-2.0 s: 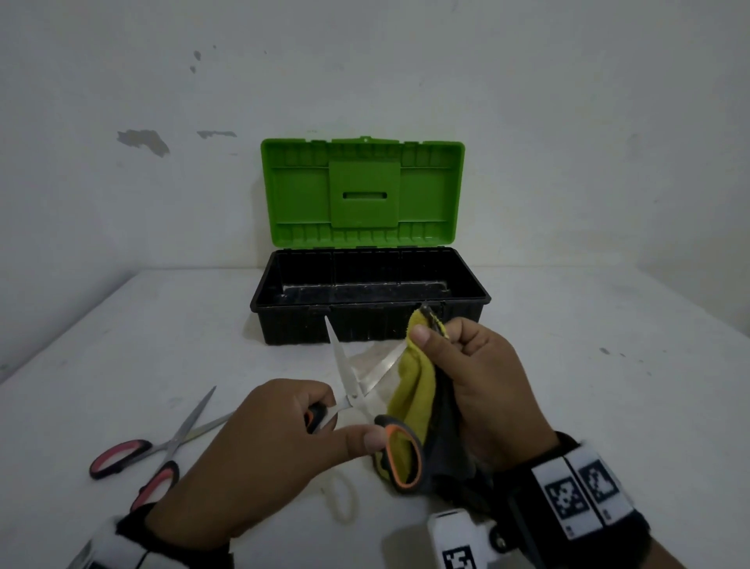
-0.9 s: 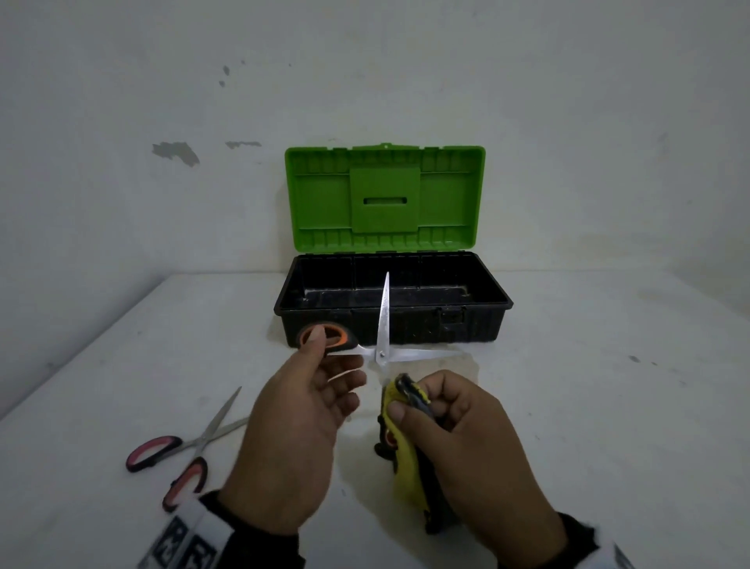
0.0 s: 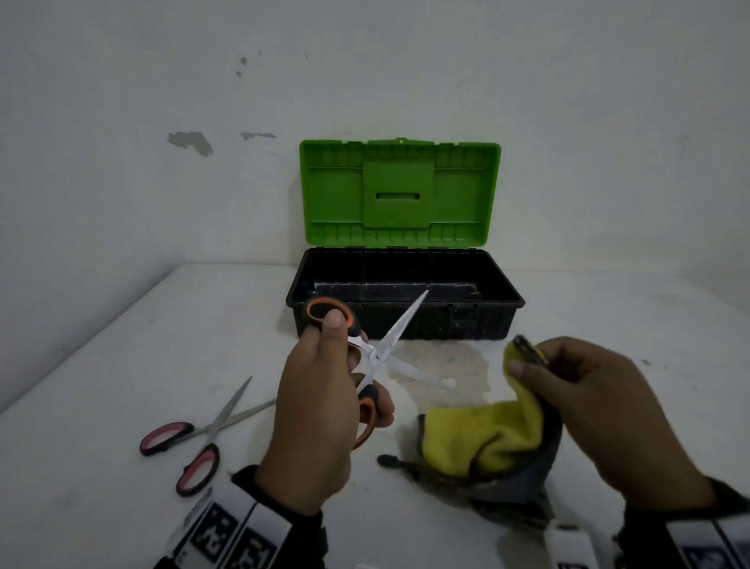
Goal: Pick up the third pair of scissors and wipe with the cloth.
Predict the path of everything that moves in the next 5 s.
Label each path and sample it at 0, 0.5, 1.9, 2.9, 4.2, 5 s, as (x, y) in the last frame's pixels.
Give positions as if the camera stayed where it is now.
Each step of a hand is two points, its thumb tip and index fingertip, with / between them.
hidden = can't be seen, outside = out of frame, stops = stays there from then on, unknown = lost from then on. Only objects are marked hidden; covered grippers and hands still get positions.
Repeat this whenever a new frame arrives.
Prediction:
yellow and grey cloth: (498, 440) (445, 444) (435, 425) (435, 417) stops
left hand: (331, 310)/(363, 331) (356, 315)/(381, 335) (351, 305)/(365, 337) (343, 311)/(350, 358) (372, 335)/(373, 356) (366, 343)/(372, 362)
right hand: (512, 367)/(528, 384) (403, 377)/(402, 373) (397, 337)/(422, 361) (408, 328)/(423, 353) (419, 314)/(427, 350) (412, 317)/(417, 350)

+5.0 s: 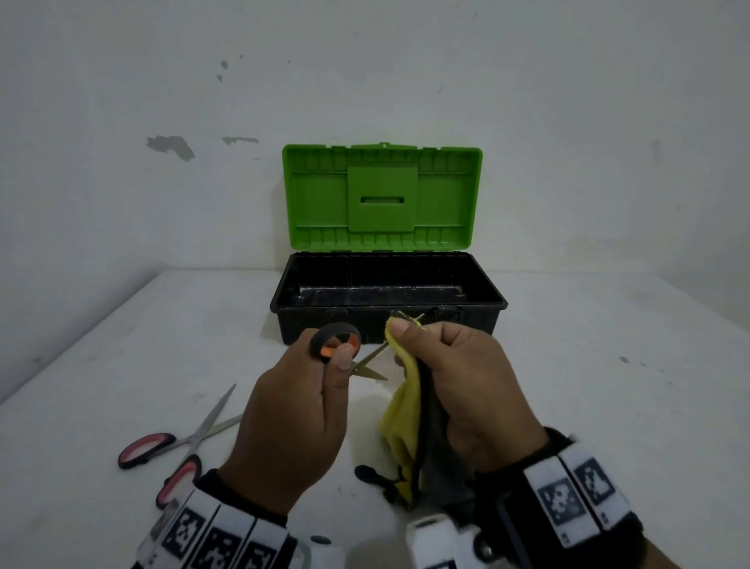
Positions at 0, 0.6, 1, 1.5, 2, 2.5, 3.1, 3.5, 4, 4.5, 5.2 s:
orange-and-black-handled scissors: (355, 368) (350, 362) (361, 365) (368, 366) (364, 372) (364, 378) (366, 377) (362, 378) (367, 409) (374, 402) (376, 400)
yellow and grey cloth: (416, 420) (445, 407) (441, 429) (420, 439) (416, 431) (421, 431) (429, 423) (421, 430) (453, 416) (415, 425) (427, 457)
left hand: (346, 348)/(353, 366) (328, 311)/(341, 354) (333, 318)/(343, 357) (346, 319)/(354, 361) (342, 328)/(352, 366) (345, 338)/(355, 370) (345, 341)/(352, 373) (346, 335)/(345, 376) (355, 352)/(348, 402) (359, 343)/(354, 391) (382, 349)/(375, 393)
right hand: (393, 320)/(399, 353) (448, 293)/(453, 325) (424, 359)/(438, 366) (389, 357)/(408, 372) (403, 338)/(414, 357) (403, 337)/(413, 361) (422, 324)/(427, 348) (402, 343)/(411, 364) (458, 300)/(475, 322) (401, 331)/(409, 342) (386, 412)/(392, 413)

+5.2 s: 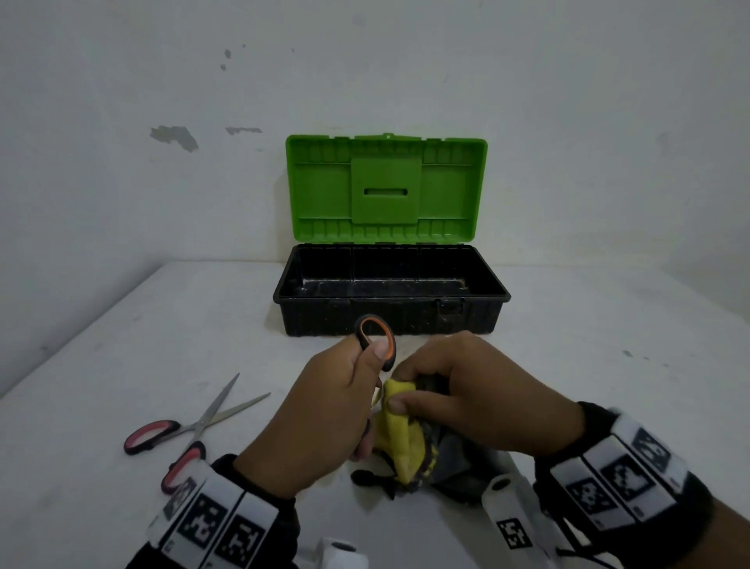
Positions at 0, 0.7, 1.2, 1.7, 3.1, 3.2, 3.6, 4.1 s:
orange-and-black-handled scissors: (377, 389) (382, 385) (358, 374) (374, 362) (361, 356) (363, 361) (319, 342) (346, 316)
yellow and grey cloth: (428, 446) (434, 442) (472, 420) (438, 416) (418, 435) (421, 434) (459, 432) (478, 409)
left hand: (384, 339)/(377, 382) (386, 337)/(382, 382) (341, 318)/(337, 366) (345, 314)/(373, 343) (315, 317)/(336, 364) (312, 319)/(337, 359) (272, 315)/(307, 335) (295, 294)/(326, 304)
right hand: (388, 401)/(394, 403) (401, 394)/(411, 400) (482, 339)/(490, 360) (433, 343)/(418, 364) (394, 362)/(404, 397) (401, 366)/(412, 399) (462, 358)/(472, 390) (453, 347)/(453, 343)

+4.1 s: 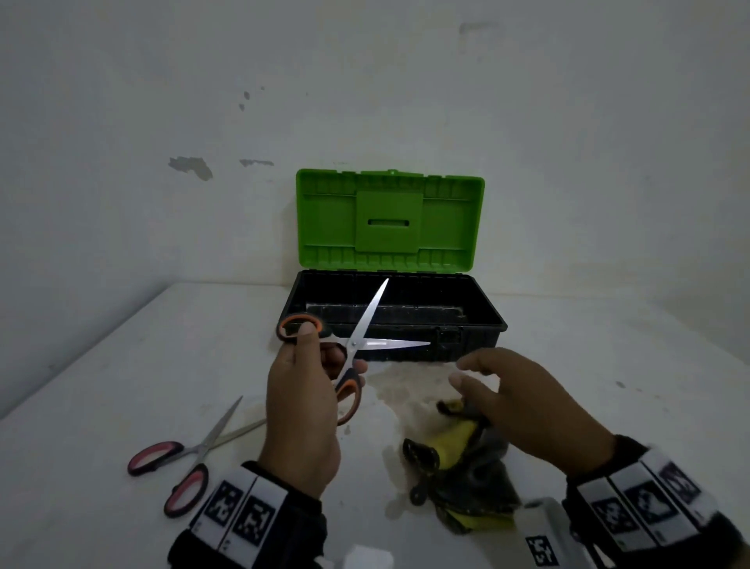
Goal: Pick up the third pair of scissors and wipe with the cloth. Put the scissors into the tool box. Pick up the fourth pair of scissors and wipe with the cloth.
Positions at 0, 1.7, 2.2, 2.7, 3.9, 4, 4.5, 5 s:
pink-and-black-handled scissors: (203, 448) (203, 448) (203, 448) (203, 448) (203, 448) (210, 448) (255, 449) (315, 449)

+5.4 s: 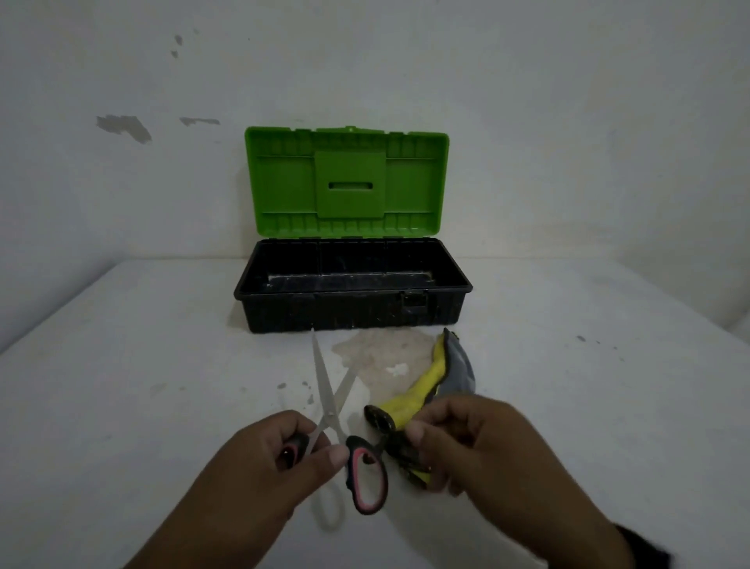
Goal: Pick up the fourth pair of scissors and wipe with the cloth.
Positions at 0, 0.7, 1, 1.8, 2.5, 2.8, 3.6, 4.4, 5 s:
pink-and-black-handled scissors: (330, 417) (312, 375) (317, 367) (363, 353) (356, 364) (361, 364) (355, 363) (357, 367) (358, 357)
yellow and grey cloth: (436, 393) (432, 419) (439, 416) (428, 418) (409, 436) (418, 432) (408, 433) (427, 414) (411, 423)
left hand: (352, 449)/(333, 461) (342, 403)/(314, 411) (347, 396)/(320, 403) (398, 388)/(357, 376) (398, 405)/(338, 398) (405, 405)/(340, 404) (397, 406)/(332, 403) (401, 410)/(330, 410) (395, 376)/(334, 386)
right hand: (407, 428)/(413, 443) (427, 388)/(452, 410) (441, 350)/(458, 371) (409, 348)/(407, 321) (370, 356)/(379, 376) (389, 330)/(400, 356) (376, 339)/(389, 366) (404, 309)/(418, 342) (374, 329)/(385, 356)

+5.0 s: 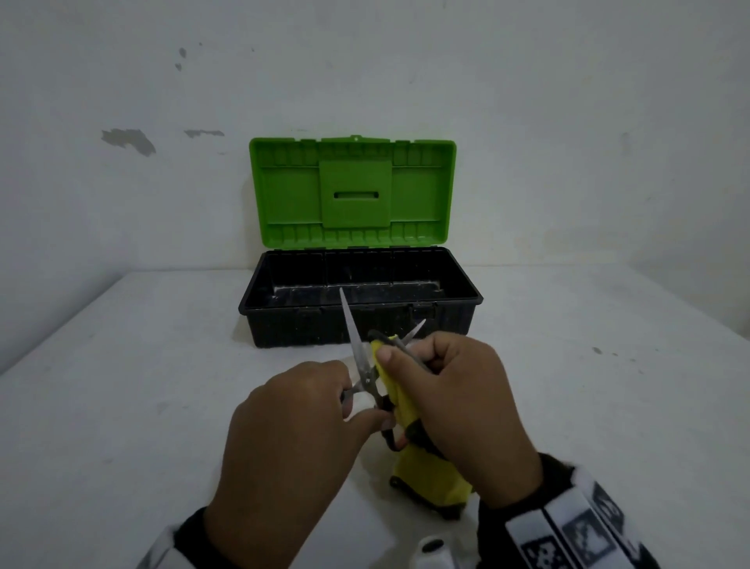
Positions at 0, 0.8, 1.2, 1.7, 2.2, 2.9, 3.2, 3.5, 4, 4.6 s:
pink-and-black-handled scissors: (367, 379) (357, 382) (356, 383) (346, 377) (364, 377) (360, 385) (359, 388) (359, 388) (356, 388) (357, 381)
yellow and grey cloth: (422, 443) (424, 428) (421, 429) (439, 416) (429, 422) (432, 413) (435, 408) (434, 409) (414, 448) (408, 448)
left hand: (406, 399)/(343, 412) (392, 441)/(331, 422) (395, 439)/(328, 424) (390, 422)/(319, 422) (409, 431)/(342, 428) (400, 433)/(333, 434) (400, 445)/(337, 435) (403, 446)/(333, 438) (404, 428)/(335, 426) (399, 423)/(332, 424)
right hand: (383, 349)/(396, 377) (397, 327)/(411, 361) (389, 330)/(407, 365) (420, 340)/(429, 360) (402, 349)/(414, 368) (413, 332)/(428, 358) (425, 326)/(433, 351) (422, 328)/(432, 355) (371, 371)/(390, 396) (371, 344)/(391, 372)

